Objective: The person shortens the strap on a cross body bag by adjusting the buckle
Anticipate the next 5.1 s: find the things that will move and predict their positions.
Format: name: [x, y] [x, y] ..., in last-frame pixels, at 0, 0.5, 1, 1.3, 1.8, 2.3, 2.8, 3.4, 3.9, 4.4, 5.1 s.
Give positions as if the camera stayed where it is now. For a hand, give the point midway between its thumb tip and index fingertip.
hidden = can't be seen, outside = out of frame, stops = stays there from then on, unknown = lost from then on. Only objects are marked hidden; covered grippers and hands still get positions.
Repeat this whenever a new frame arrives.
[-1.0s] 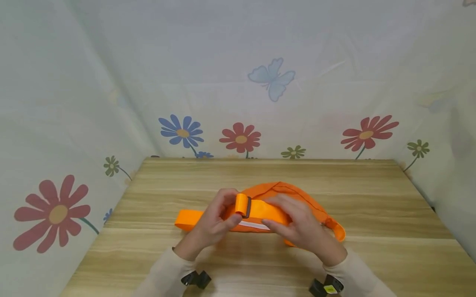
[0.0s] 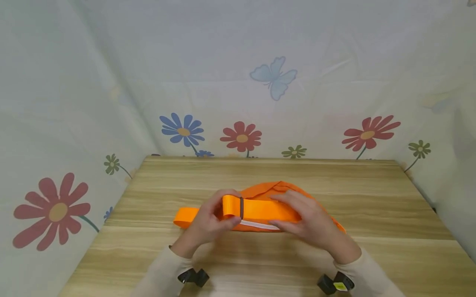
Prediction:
left hand: [238, 206] [239, 206] [239, 209] [243, 209] [240, 207] [247, 212] [245, 215] [227, 213] [207, 216] [203, 217] [245, 211]

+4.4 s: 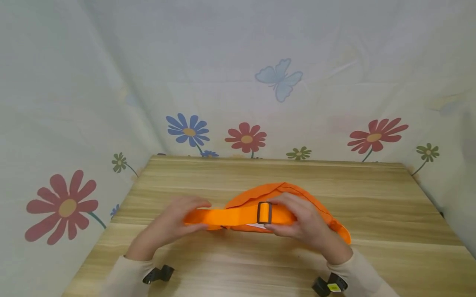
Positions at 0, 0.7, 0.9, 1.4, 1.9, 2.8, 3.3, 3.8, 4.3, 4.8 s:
left hand: [207, 216] [249, 211] [248, 210] [247, 205] [253, 209] [247, 204] [254, 210] [245, 206] [247, 206] [251, 211]
right hand: [260, 213] [269, 211] [272, 212] [269, 210] [261, 213] [268, 211] [260, 213] [271, 212] [270, 212] [264, 213]

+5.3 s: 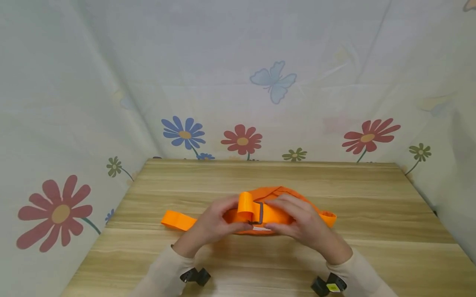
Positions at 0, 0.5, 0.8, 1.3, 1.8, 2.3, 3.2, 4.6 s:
left hand: [247, 215] [251, 218] [247, 218] [233, 216] [213, 217] [224, 217] [248, 211] [252, 205]
right hand: [259, 214] [257, 216] [258, 217] [265, 213] [265, 212] [263, 213] [274, 213] [272, 209]

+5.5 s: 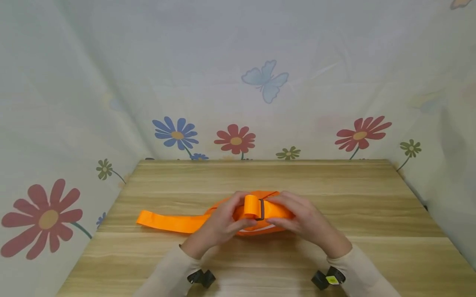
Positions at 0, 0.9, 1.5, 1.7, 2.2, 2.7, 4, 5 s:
left hand: [253, 207] [244, 200] [249, 205] [251, 208] [250, 210] [254, 215] [221, 217] [243, 217]

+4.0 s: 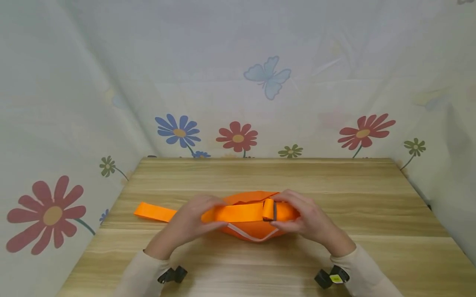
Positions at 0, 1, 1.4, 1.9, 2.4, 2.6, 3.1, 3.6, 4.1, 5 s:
orange cross body bag: [254, 215] [255, 216] [257, 216] [258, 215] [259, 212] [259, 211] [259, 211] [258, 208] [262, 206] [268, 204]
left hand: [223, 214] [245, 214] [251, 212] [248, 214] [234, 213] [229, 214] [213, 214] [197, 211] [186, 209] [190, 207]
right hand: [264, 212] [263, 211] [262, 208] [264, 212] [279, 206] [287, 205] [308, 205] [323, 200] [331, 199] [339, 201]

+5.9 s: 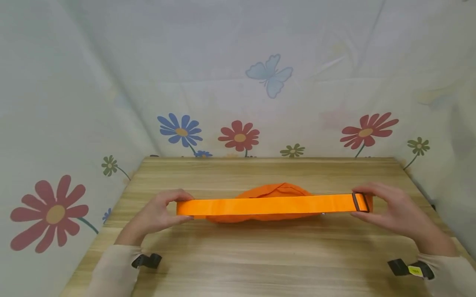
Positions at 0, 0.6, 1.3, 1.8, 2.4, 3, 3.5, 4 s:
left hand: [191, 208] [191, 203] [187, 206] [189, 211] [191, 220] stops
right hand: [342, 204] [341, 202] [341, 203] [337, 209] [330, 216] [328, 223] stops

